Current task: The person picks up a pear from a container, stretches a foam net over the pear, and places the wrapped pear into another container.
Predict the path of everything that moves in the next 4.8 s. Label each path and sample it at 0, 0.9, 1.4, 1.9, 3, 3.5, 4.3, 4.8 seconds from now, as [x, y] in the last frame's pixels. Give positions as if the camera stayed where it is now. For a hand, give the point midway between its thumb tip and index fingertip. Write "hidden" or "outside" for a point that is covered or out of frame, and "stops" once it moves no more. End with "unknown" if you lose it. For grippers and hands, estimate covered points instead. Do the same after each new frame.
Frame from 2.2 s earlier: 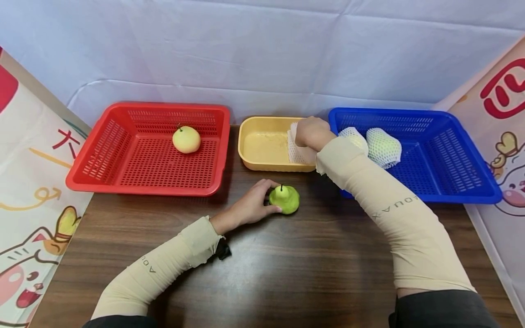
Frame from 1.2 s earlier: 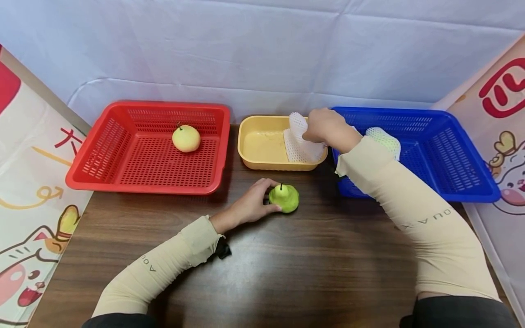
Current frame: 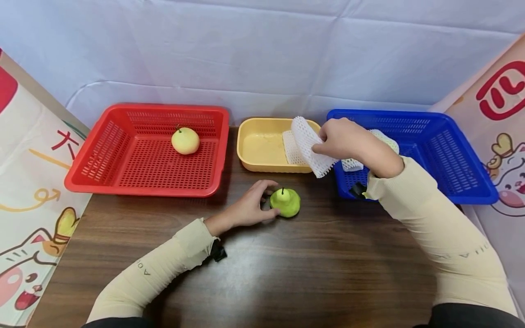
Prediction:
white foam net sleeve: [313, 148] [313, 167] [302, 185] [299, 187] [293, 198] [286, 200] [285, 194] [283, 178]
left hand: [284, 197] [273, 168] [279, 154] [280, 162] [282, 163] [283, 164] [278, 160] [275, 154]
right hand: [328, 148] [328, 173] [321, 189] [314, 192] [297, 157] [296, 165] [294, 167] [300, 160]

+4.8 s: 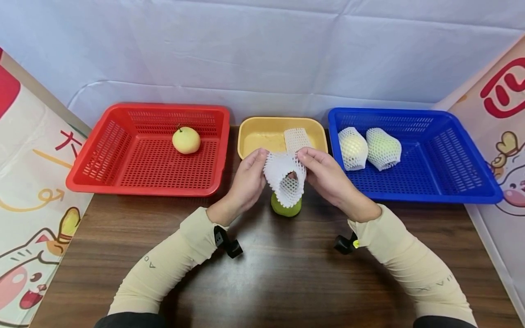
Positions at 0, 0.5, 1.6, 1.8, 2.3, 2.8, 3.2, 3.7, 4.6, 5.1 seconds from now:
white foam net sleeve: [285, 178] [290, 180] [287, 191] [287, 192] [288, 193] [289, 193] [288, 194] [285, 192] [285, 198] [287, 199]
left hand: [276, 154] [279, 165] [278, 180] [279, 181] [281, 183] [281, 183] [284, 195] [288, 199] [287, 202] [287, 204]
right hand: [302, 159] [302, 163] [300, 182] [301, 184] [306, 185] [304, 184] [304, 183] [301, 185] [295, 202] [296, 205]

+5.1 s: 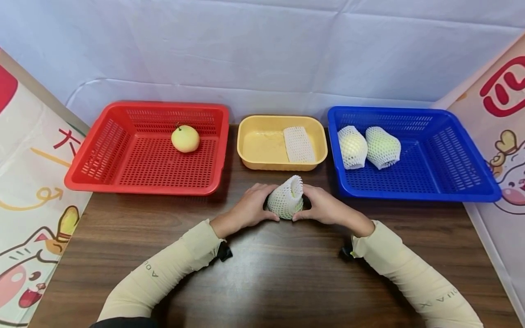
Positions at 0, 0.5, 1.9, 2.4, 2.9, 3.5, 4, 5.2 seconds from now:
green pear: [285, 202] [285, 199] [289, 194] [289, 191] [288, 187] [288, 185] [289, 186] [310, 176]
white foam net sleeve: [286, 198] [287, 194] [289, 190] [289, 187] [288, 184] [288, 181] [289, 182] [308, 175]
left hand: [287, 203] [285, 199] [287, 201] [290, 195] [290, 189] [289, 188] [291, 189] [287, 171]
right hand: [296, 204] [297, 201] [299, 197] [301, 197] [301, 193] [298, 185] [298, 185] [316, 175]

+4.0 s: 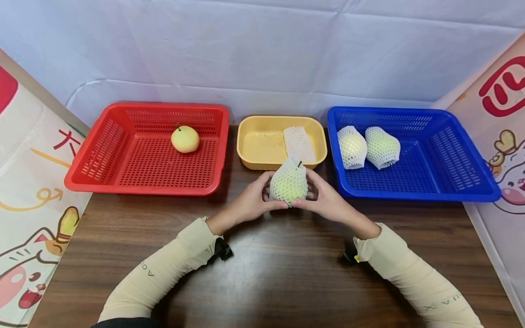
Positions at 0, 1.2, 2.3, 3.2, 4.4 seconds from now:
green pear: [289, 186] [310, 176] [364, 151] [413, 124] hidden
white foam net sleeve: [289, 182] [308, 175] [362, 148] [412, 122] hidden
left hand: [291, 189] [286, 171] [329, 167] [347, 167] [347, 168]
right hand: [298, 185] [316, 175] [370, 150] [421, 122] unknown

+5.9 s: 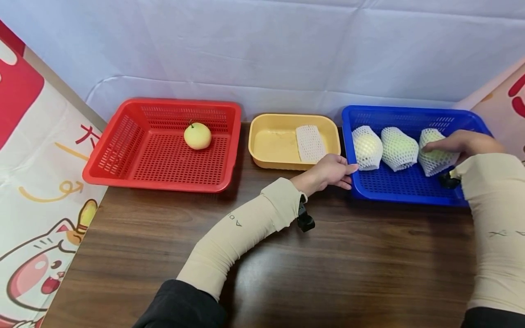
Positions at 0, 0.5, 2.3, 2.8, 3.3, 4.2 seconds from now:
left hand: [360, 169] [361, 169] [358, 166] [357, 166] [355, 167] [359, 180]

